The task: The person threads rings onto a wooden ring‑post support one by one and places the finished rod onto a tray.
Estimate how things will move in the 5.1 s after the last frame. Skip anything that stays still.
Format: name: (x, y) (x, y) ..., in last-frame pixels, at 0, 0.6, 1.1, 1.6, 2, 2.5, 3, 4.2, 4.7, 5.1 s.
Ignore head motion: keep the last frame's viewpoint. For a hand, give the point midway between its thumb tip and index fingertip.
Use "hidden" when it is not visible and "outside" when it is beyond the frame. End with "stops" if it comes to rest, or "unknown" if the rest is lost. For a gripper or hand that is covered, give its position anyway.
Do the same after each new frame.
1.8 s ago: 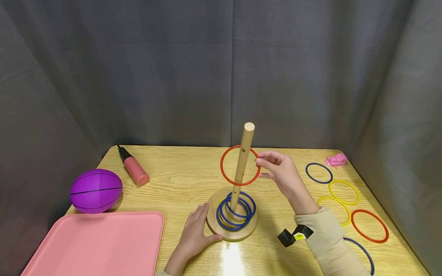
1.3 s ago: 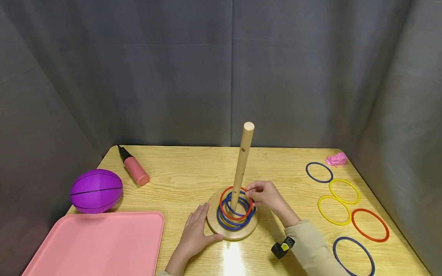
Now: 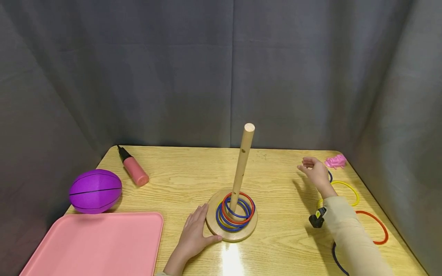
blue plastic ring: (320, 175) (318, 174) (318, 174) (298, 184) (290, 194) (285, 197) (284, 197) (274, 177) (268, 159) (268, 154)
right hand: (296, 161) (314, 171) (315, 174) (295, 182) (289, 190) (285, 194) (284, 184) (283, 168) (280, 153) (281, 147)

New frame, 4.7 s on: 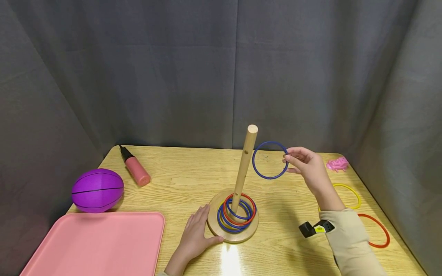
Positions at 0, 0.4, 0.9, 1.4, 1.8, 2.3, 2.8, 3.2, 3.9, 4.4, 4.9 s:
blue plastic ring: (270, 160) (271, 155) (267, 144) (263, 142) (255, 144) (250, 162) (239, 188) (236, 201) (242, 207) stops
right hand: (282, 154) (284, 149) (280, 139) (274, 139) (270, 142) (265, 157) (252, 181) (248, 192) (252, 196) (271, 188) (300, 189)

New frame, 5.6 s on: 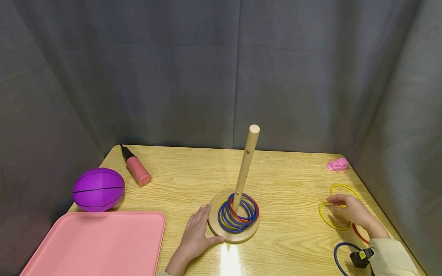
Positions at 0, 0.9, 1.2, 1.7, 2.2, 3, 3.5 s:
yellow plastic ring: (336, 215) (335, 215) (334, 215) (334, 215) (332, 218) (298, 184) (279, 155)
right hand: (323, 202) (327, 204) (328, 207) (328, 206) (329, 202) (304, 173) (288, 149)

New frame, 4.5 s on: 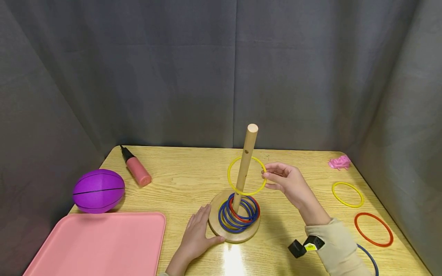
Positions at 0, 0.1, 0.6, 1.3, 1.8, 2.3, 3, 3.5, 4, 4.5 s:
yellow plastic ring: hidden (246, 182) (245, 207) stops
yellow plastic ring: (348, 195) (348, 195) (348, 195) (348, 195) (348, 195) (348, 194) (337, 198) (318, 177) (293, 150) (270, 134)

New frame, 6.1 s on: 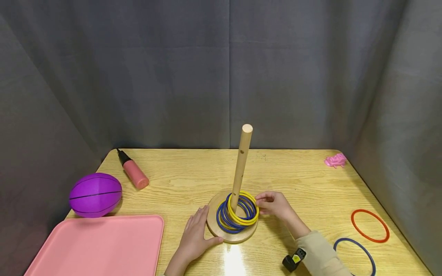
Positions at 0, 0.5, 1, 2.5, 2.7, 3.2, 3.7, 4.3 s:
red plastic ring: (370, 226) (370, 226) (370, 226) (364, 231) (363, 229) (353, 213) (330, 180) (298, 160)
right hand: (254, 198) (276, 198) (331, 198) (371, 224) (369, 221) (361, 204) (339, 177) (311, 158)

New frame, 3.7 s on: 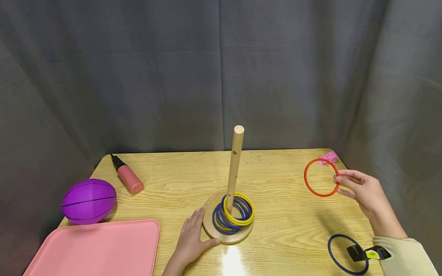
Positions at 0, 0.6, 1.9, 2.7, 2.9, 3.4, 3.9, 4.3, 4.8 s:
red plastic ring: (322, 178) (290, 159) (241, 167) (236, 204) (237, 205) stops
right hand: (330, 174) (302, 156) (258, 162) (248, 193) (247, 195) (255, 195) (283, 201) (313, 209) (332, 218)

